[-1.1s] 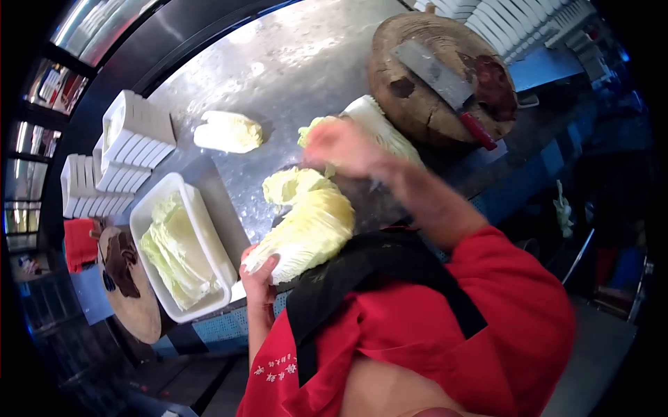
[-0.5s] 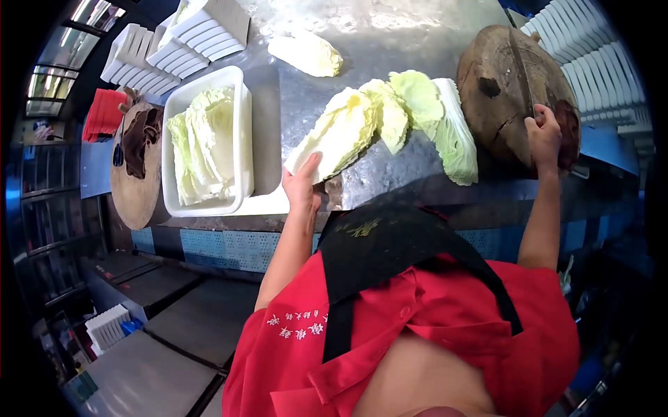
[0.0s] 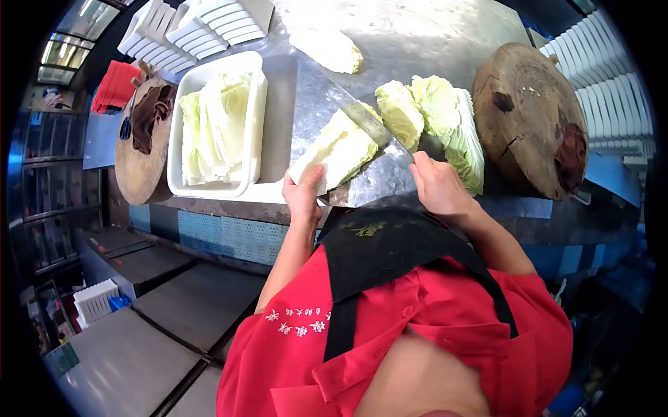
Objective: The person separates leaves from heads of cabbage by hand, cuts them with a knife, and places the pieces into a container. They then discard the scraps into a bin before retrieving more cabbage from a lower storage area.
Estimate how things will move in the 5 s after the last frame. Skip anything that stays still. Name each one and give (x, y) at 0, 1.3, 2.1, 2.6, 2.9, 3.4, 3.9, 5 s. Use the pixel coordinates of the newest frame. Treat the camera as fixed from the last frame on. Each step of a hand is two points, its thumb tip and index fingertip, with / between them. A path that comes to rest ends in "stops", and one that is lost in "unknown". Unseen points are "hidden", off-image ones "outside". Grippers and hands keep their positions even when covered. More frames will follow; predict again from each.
cleaver with red handle: (365, 120) (344, 107) (388, 115) (390, 116) (356, 98) (332, 127) (337, 104) (526, 105)
stack of pale cabbage leaves: (336, 149) (227, 145) (174, 146) stops
small white cabbage heart: (328, 49) (328, 49) (328, 49) (324, 76) (331, 119) (327, 120) (312, 160) hidden
bunch of leafy cabbage scraps: (415, 109) (415, 109) (415, 109) (415, 109) (415, 109) (415, 109) (415, 109) (366, 104)
left hand: (320, 168)/(306, 160) (215, 177)/(203, 167) (297, 43)/(263, 48) (324, 87)/(317, 74) (323, 145)/(312, 115) (328, 154)/(307, 129) (318, 171)/(307, 150) (362, 112)/(349, 71)
right hand: (413, 168)/(416, 162) (387, 149)/(393, 148) (407, 146)/(413, 151) (411, 145)/(417, 151) (394, 137)/(401, 137) (383, 157)/(382, 153) (377, 139)/(385, 139) (374, 126)/(389, 71)

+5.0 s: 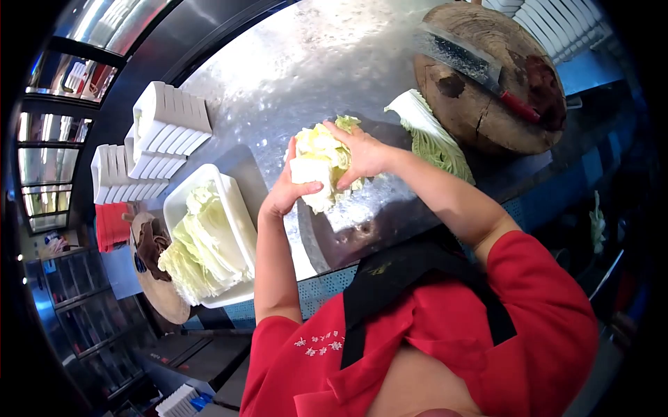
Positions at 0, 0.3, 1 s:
bunch of leafy cabbage scraps: (326, 162) (325, 190) (559, 214)
left hand: (320, 184)/(294, 140) (328, 216)/(318, 162) (579, 251)/(586, 204)
right hand: (340, 185)/(328, 122) (343, 215)/(324, 164) (571, 248)/(594, 218)

